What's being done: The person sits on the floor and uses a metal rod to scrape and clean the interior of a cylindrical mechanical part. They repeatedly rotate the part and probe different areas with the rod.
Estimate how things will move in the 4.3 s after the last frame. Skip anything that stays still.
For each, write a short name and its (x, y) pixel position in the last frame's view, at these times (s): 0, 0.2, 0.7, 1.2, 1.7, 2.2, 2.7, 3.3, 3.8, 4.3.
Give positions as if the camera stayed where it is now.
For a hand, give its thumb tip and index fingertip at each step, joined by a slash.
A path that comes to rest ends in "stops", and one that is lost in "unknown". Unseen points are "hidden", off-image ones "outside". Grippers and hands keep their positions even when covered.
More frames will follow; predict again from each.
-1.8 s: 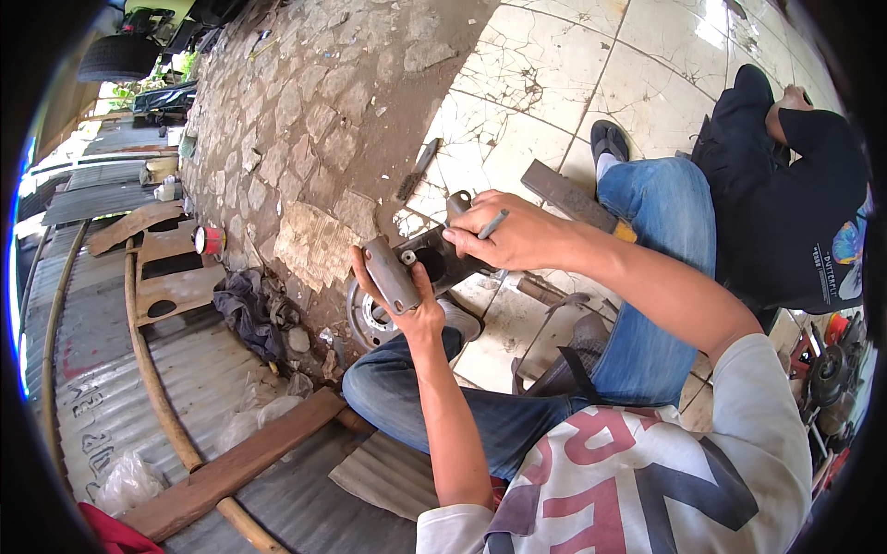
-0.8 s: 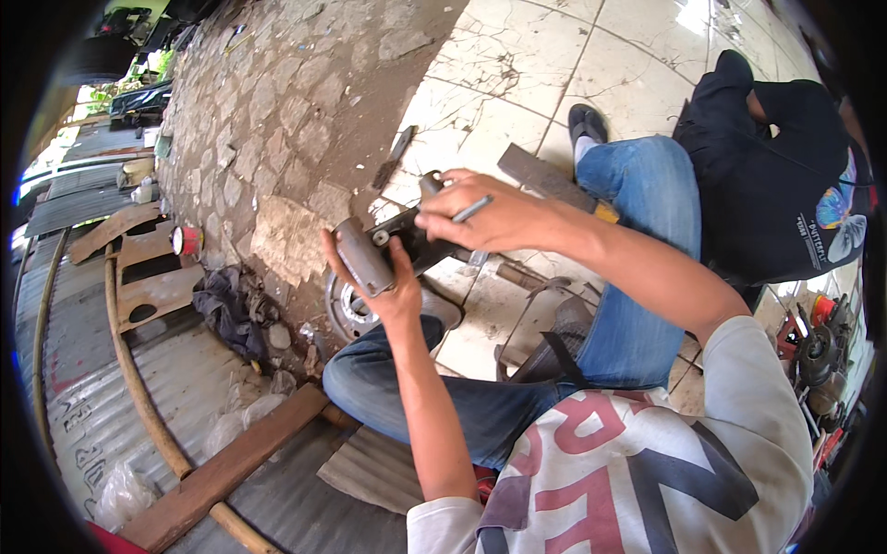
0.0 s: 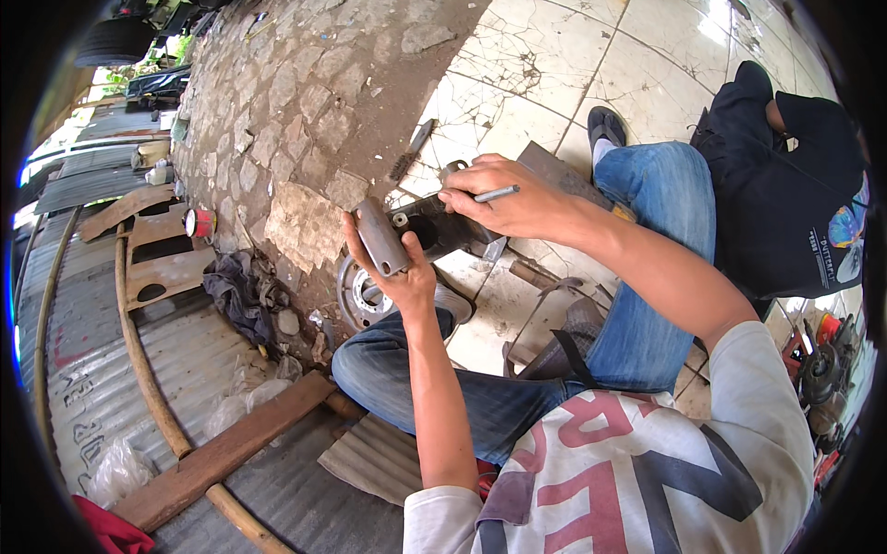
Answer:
dark metal bracket with central shaft: (425, 227) (423, 229) (428, 231) (448, 221) (442, 222) (441, 229) (439, 232) (429, 231) stops
metal rod with wire brush tip: (478, 198) (478, 207) (477, 198) (489, 187) (481, 200) (487, 190) (490, 189) (506, 162) (518, 180) (508, 198)
left hand: (408, 228)/(340, 221) (403, 230)/(335, 225) (407, 231)/(340, 221) (440, 212)/(365, 192) (423, 215)/(356, 193) (426, 244)/(353, 215) (418, 248)/(348, 219) (435, 235)/(340, 219) stops
right hand: (446, 201)/(459, 204) (445, 217)/(461, 216) (449, 204)/(456, 205) (464, 191)/(483, 191) (456, 204)/(476, 206) (455, 194)/(468, 206) (459, 191)/(470, 203) (464, 161)/(469, 181) (470, 169)/(473, 198) (464, 192)/(471, 222)

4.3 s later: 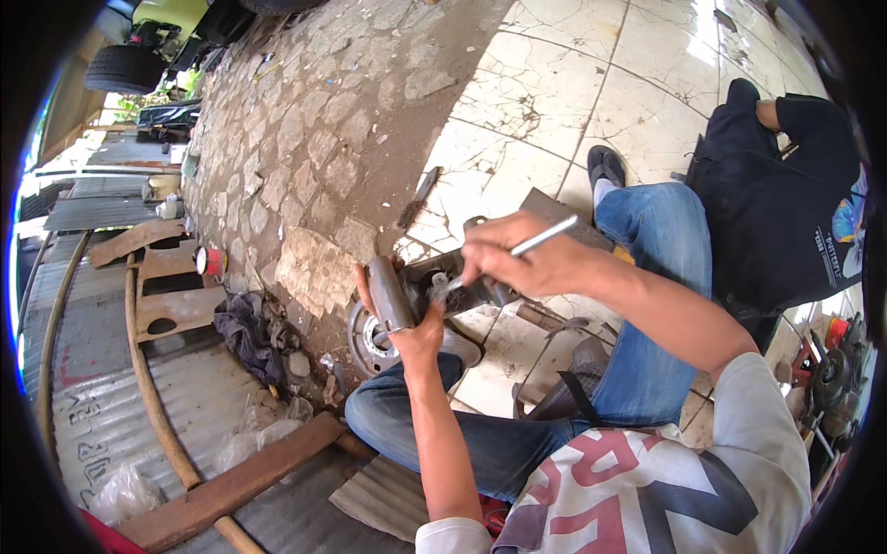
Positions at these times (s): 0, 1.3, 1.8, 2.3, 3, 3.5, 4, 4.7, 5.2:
metal rod with wire brush tip: (509, 253) (510, 264) (509, 278) (514, 267) (525, 270) (521, 247) (523, 233) (520, 230) (519, 238)
right hand: (467, 251)/(475, 277) (489, 281)/(464, 274) (483, 292)/(465, 289) (483, 275)/(469, 273) (494, 282)/(485, 281) (474, 230)/(481, 265) (468, 211)/(476, 254) (463, 214)/(477, 251) (460, 225)/(476, 257)

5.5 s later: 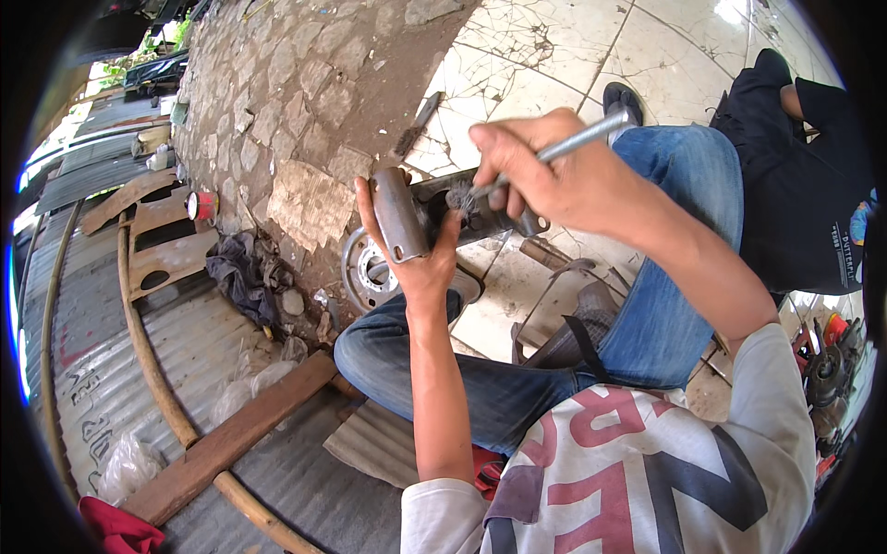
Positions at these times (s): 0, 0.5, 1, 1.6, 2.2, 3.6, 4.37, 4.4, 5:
dark metal bracket with central shaft: (452, 208) (455, 202) (483, 214) (479, 220) (469, 219) (455, 208) (447, 221) (439, 224) (453, 222)
metal rod with wire brush tip: (542, 157) (554, 135) (540, 144) (512, 154) (488, 162) (473, 153) (473, 183) (470, 208) (477, 172)
left hand: (460, 209)/(356, 182) (466, 207)/(360, 177) (475, 236)/(386, 183) (442, 227)/(417, 185) (429, 235)/(403, 184) (375, 184)/(394, 158) stops
right hand: (470, 136)/(488, 182) (494, 108)/(504, 142) (483, 123)/(490, 154) (458, 156)/(467, 169) (437, 173)/(446, 177) (420, 165)/(447, 187) (420, 192)/(447, 208) (419, 208)/(446, 220) (426, 191)/(452, 199)

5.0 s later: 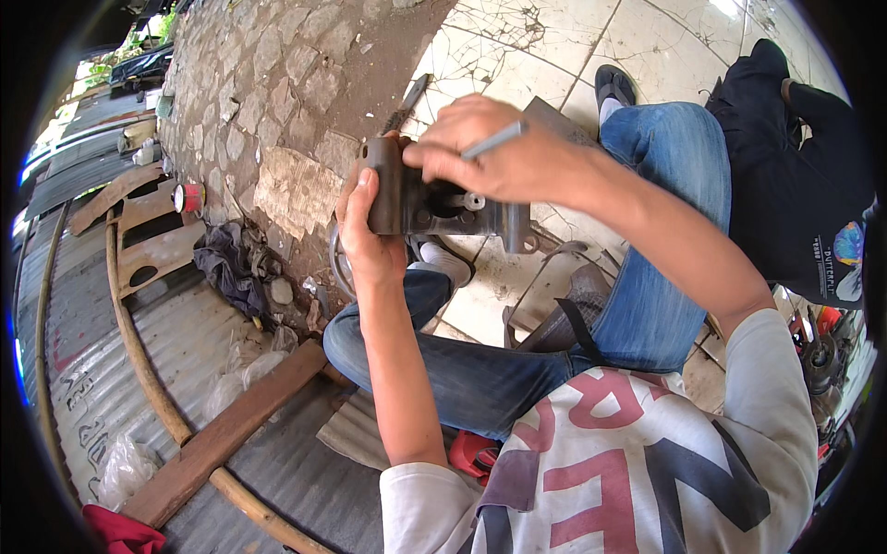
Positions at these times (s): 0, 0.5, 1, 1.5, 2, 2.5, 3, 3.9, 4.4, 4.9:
dark metal bracket with central shaft: (443, 205) (441, 212) (444, 206) (427, 218) (417, 195) (437, 203) (436, 216) (363, 204) stops
metal rod with wire brush tip: (468, 152) (465, 175) (463, 157) (457, 202) (473, 237) (479, 148) (470, 153) (459, 181) (440, 259) (426, 260)
left hand: (360, 173)/(384, 145) (358, 177)/(384, 145) (355, 178)/(385, 149) (346, 187)/(379, 152) (380, 185)/(381, 155) (362, 207)/(371, 164) (388, 201)/(390, 188) (301, 218)/(314, 207) stops
right hand: (415, 172)/(442, 181) (416, 188)/(430, 189) (409, 168)/(450, 173) (407, 206)/(434, 192) (418, 243)/(438, 225) (424, 136)/(438, 142) (419, 142)/(417, 148) (428, 190)/(406, 177) (424, 275)/(418, 261) (425, 277)/(399, 260)

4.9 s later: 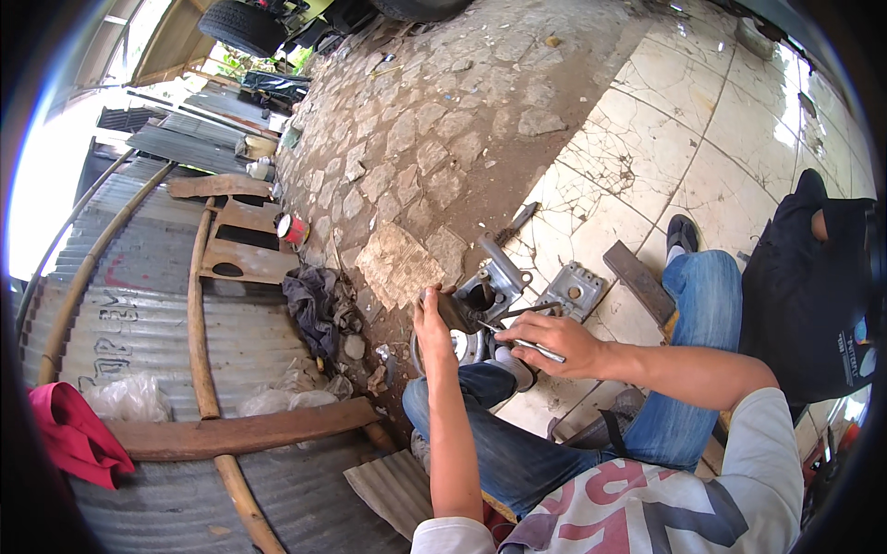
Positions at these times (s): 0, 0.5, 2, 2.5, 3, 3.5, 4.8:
dark metal bracket with central shaft: (480, 292) (490, 291) (522, 296) (514, 303) stops
metal rod with wire brush tip: (521, 342) (523, 331) (546, 348) (545, 385) (522, 349) (533, 373) (534, 379)
left hand: (426, 289)/(438, 285) (438, 284)/(445, 276) (477, 284)/(475, 267) (464, 287)/(464, 268) (452, 295)/(453, 277) (453, 294)/(452, 274) (461, 294)/(455, 275)
right hand: (517, 353)/(502, 337) (515, 330)/(500, 325) (535, 335)/(521, 321) (537, 368)/(523, 355) (521, 349)/(505, 334) (528, 367)/(514, 354) (523, 370)/(511, 356)

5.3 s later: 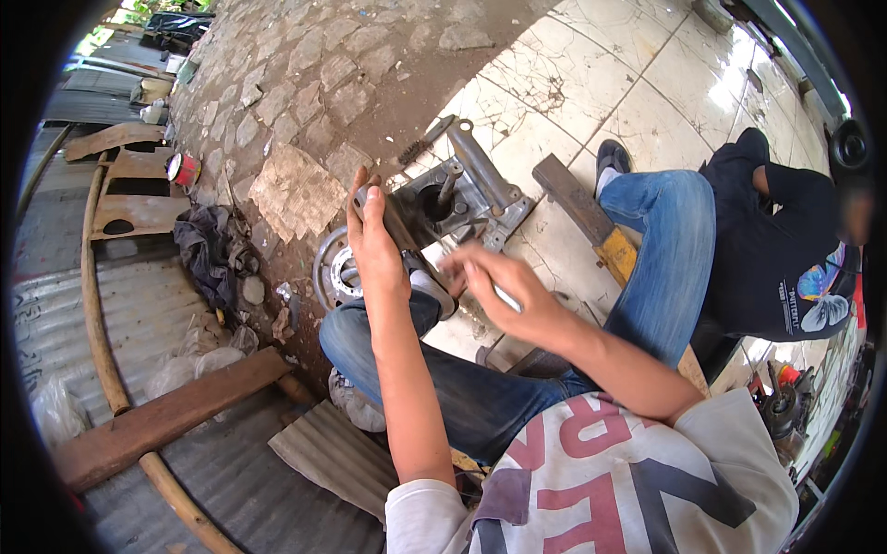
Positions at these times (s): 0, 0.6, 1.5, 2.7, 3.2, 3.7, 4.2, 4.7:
metal rod with wire brush tip: (485, 281) (488, 295) (492, 301) (510, 305) (514, 277) (495, 295) (510, 297) (502, 288)
left hand: (371, 189)/(365, 173) (384, 182)/(374, 164) (377, 188)/(365, 171) (375, 183)/(368, 164) (377, 186)/(391, 177) (366, 201)/(378, 192) (363, 210)/(376, 196) (361, 210)/(373, 196)
right hand: (467, 265)/(448, 264) (475, 290)/(465, 294) (478, 296)/(470, 303) (515, 311)/(507, 321) (502, 277)/(503, 289) (486, 294)/(486, 304) stops

